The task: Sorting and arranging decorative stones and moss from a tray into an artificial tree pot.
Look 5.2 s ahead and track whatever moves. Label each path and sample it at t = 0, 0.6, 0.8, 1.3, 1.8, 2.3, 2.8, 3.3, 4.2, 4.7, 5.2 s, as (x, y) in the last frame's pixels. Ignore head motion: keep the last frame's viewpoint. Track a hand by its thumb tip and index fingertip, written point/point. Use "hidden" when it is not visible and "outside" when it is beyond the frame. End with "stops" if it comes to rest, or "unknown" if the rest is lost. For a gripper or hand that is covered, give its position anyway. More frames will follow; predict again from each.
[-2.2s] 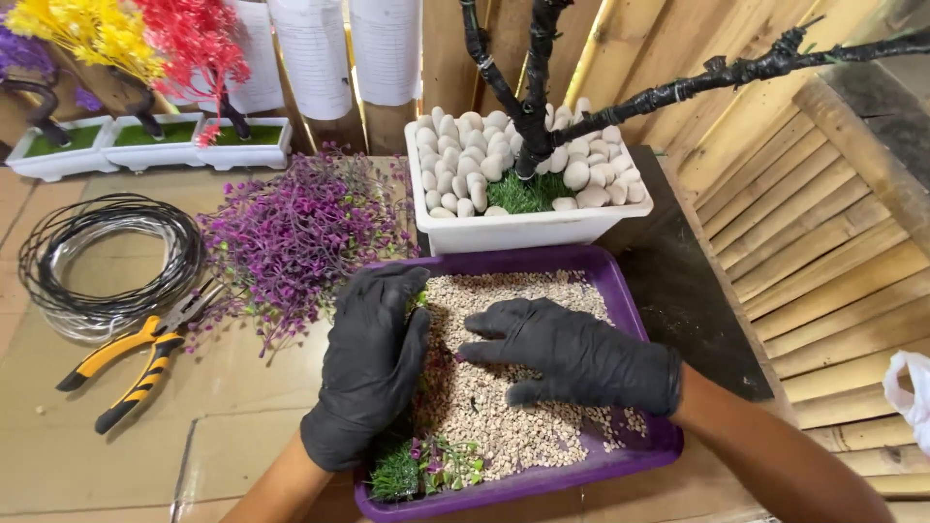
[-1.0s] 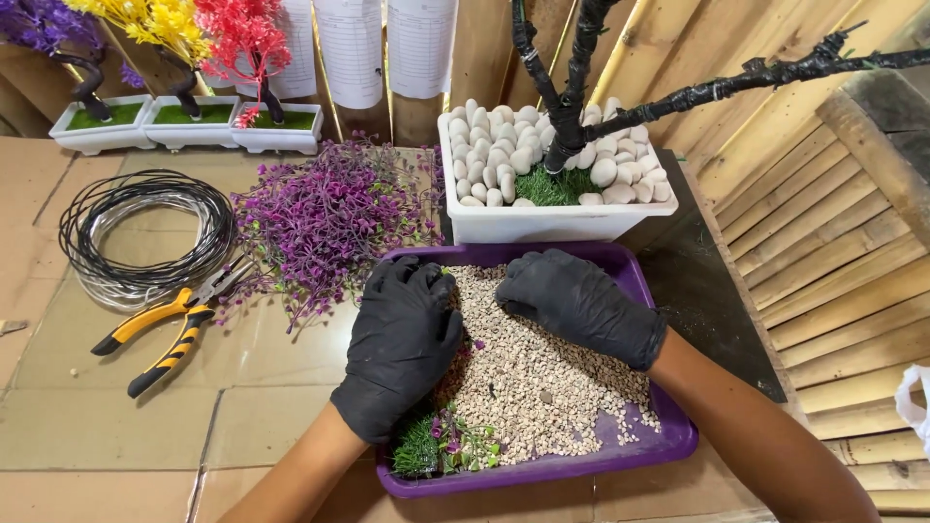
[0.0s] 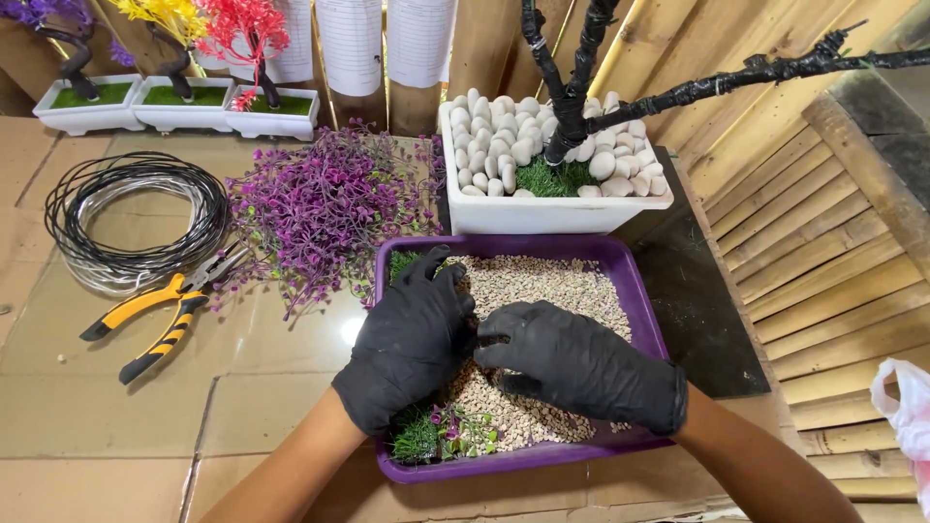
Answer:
left hand: (479, 321)/(473, 293) (476, 314)/(465, 268) (481, 322)/(468, 271) (479, 323)/(464, 271) (480, 325)/(460, 316) (478, 324)/(458, 312) (480, 327)/(464, 311) (478, 321)/(463, 307) (483, 327)/(461, 310) (478, 324)/(459, 316) (477, 338)/(475, 292)
right hand: (491, 378)/(470, 361) (500, 369)/(488, 374) (493, 369)/(491, 372) (525, 356)/(530, 357) (705, 306)/(682, 319) (747, 268)/(777, 216) (551, 426)/(525, 412) (553, 406)/(550, 400) (551, 417)/(548, 412) (626, 372)/(615, 358) (620, 360)/(620, 349)

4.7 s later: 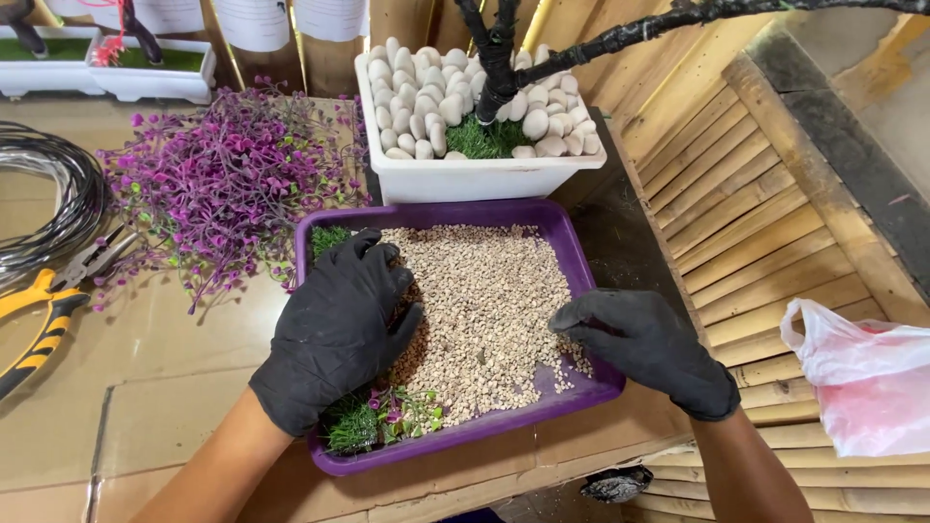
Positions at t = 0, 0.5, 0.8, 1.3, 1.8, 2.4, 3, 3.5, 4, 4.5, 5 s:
left hand: (415, 300)/(394, 292) (417, 314)/(411, 266) (418, 310)/(409, 272) (414, 300)/(394, 298) (412, 302)/(396, 297) (416, 299)/(395, 290) (419, 299)/(398, 294) (419, 303)/(398, 294) (437, 313)/(430, 277) (507, 367)/(513, 307) (497, 370)/(513, 289)
right hand: (567, 335)/(555, 322) (561, 323)/(560, 312) (562, 312)/(559, 307) (683, 270)/(684, 211) (537, 366)/(549, 362) (640, 285)/(654, 280) (585, 343)/(595, 338) (582, 306)/(570, 293) (617, 327)/(613, 290) (581, 335)/(595, 334) (719, 291)/(721, 242)

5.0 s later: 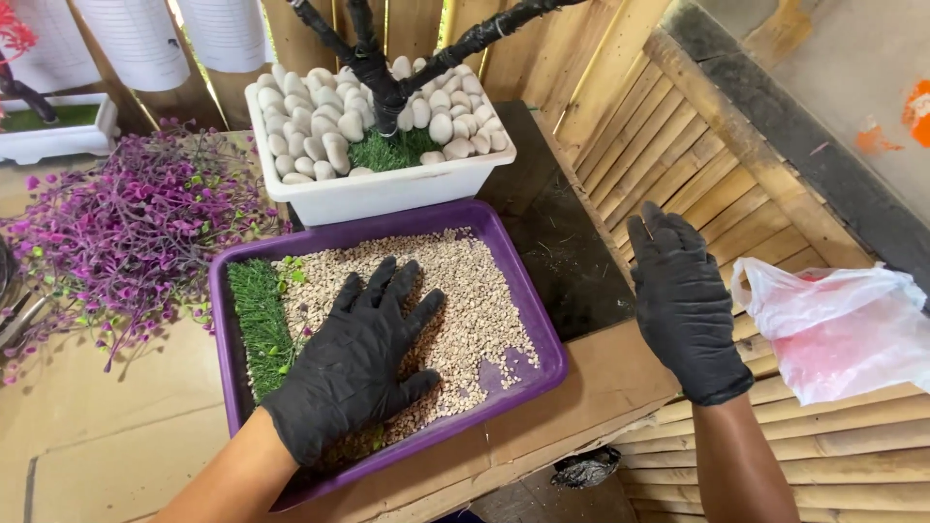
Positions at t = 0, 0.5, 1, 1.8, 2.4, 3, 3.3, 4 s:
green artificial moss strip: (263, 331) (263, 331) (263, 331) (263, 331) (263, 331) (263, 331) (263, 331) (237, 274)
small bunch of green and purple sprigs: (354, 433) (354, 433) (354, 433) (354, 433) (354, 433) (354, 433) (354, 433) (331, 366)
left hand: (437, 377)/(442, 294) (429, 379)/(438, 293) (435, 373)/(436, 288) (368, 391)/(365, 293) (347, 427)/(343, 348) (345, 417)/(337, 350) (348, 435)/(347, 408) (306, 338)/(300, 326)
right hand: (643, 267)/(635, 219) (683, 273)/(681, 238) (589, 309)/(583, 265) (416, 346)/(398, 259) (429, 344)/(421, 335) (580, 229)/(581, 204) (470, 363)/(435, 320) (371, 413)/(360, 392)

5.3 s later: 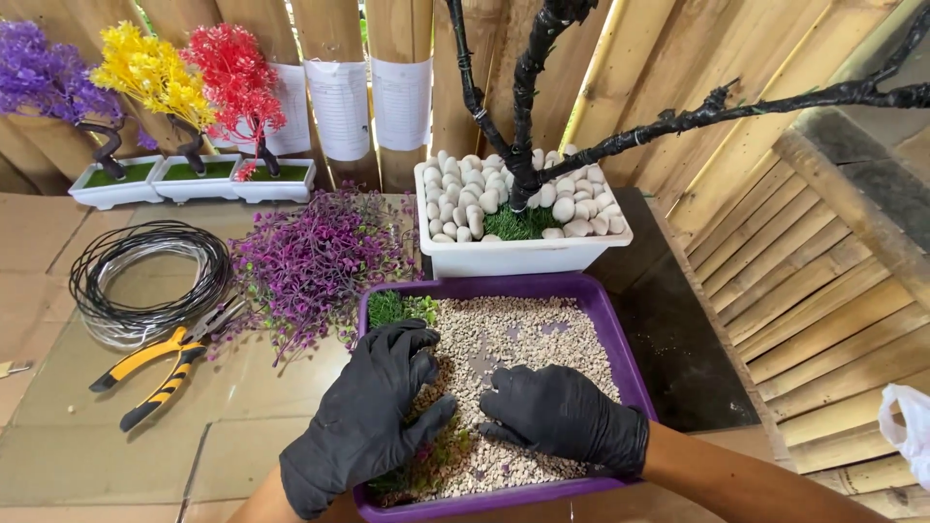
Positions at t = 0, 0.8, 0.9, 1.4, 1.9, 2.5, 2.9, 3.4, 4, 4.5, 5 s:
handful of small beige gravel: hidden (499, 360) (504, 373) (514, 357) (521, 258) (483, 223) stops
left hand: (453, 396)/(433, 348) (446, 395)/(422, 314) (448, 395)/(425, 314) (464, 389)/(448, 293) (503, 297)/(457, 196) (494, 248)/(453, 182) (492, 253)/(450, 185) (493, 249)/(465, 178) (507, 303)/(480, 218) (503, 388)/(491, 311) (501, 391)/(489, 316)
right hand: (478, 428)/(497, 410) (490, 370)/(498, 358) (490, 380)/(493, 368) (499, 364)/(499, 351) (496, 258)/(499, 249) (462, 218)/(467, 198) (465, 209)/(468, 203) (473, 206)/(472, 192) (505, 211)/(482, 188) (467, 291)/(454, 232) (518, 259)/(496, 218)

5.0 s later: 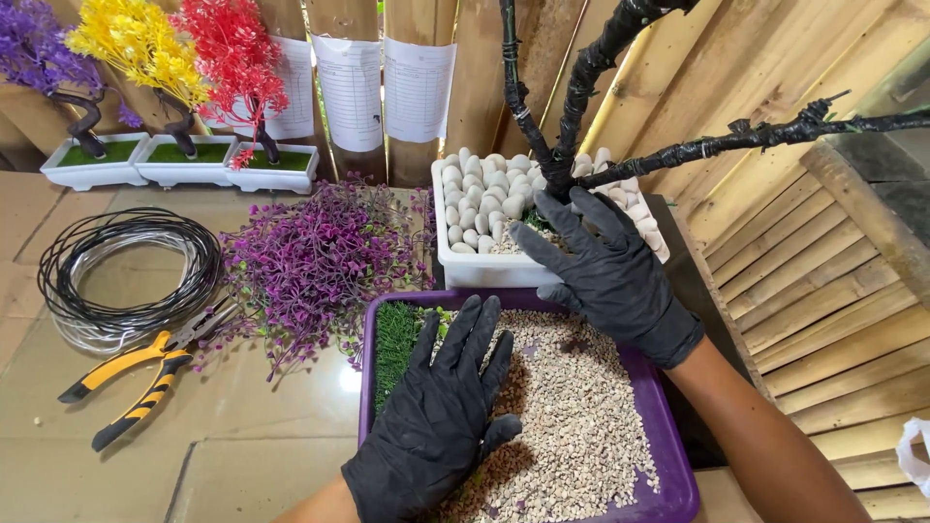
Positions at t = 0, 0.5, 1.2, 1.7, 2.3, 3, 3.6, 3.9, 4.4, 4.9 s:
right hand: (545, 275)/(524, 229) (496, 308)/(478, 244) (507, 291)/(503, 231) (518, 265)/(517, 221) (502, 276)/(507, 220) (503, 279)/(512, 214) (504, 299)/(512, 234) (493, 293)/(496, 228) (489, 292)/(491, 235) (510, 294)/(514, 233)

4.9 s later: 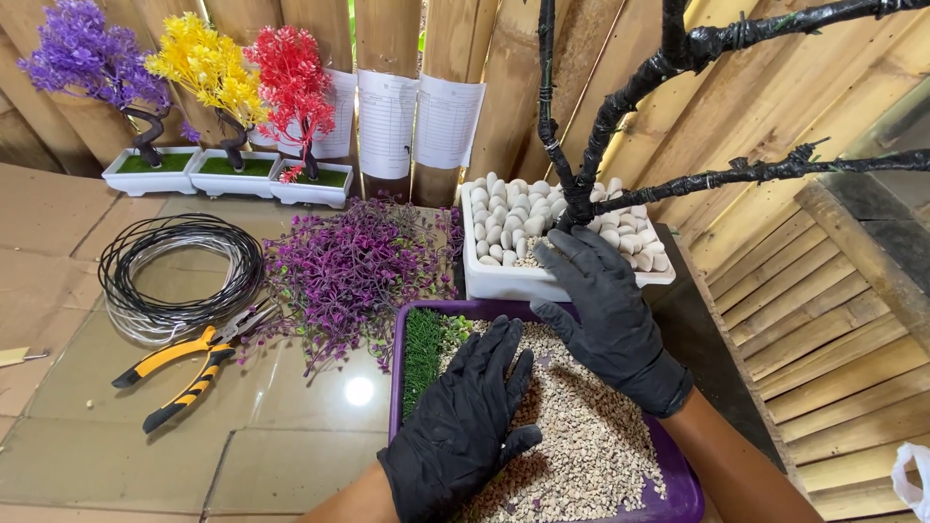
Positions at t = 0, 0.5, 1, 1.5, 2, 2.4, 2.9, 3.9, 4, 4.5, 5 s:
right hand: (534, 303)/(540, 248) (526, 310)/(540, 243) (542, 319)/(558, 245) (584, 277)/(586, 245) (553, 253)/(563, 249) (559, 243)/(569, 252) (718, 240)/(718, 241) (597, 418)/(577, 393) (593, 415)/(573, 393) (590, 404)/(587, 399) (607, 396)/(597, 386)

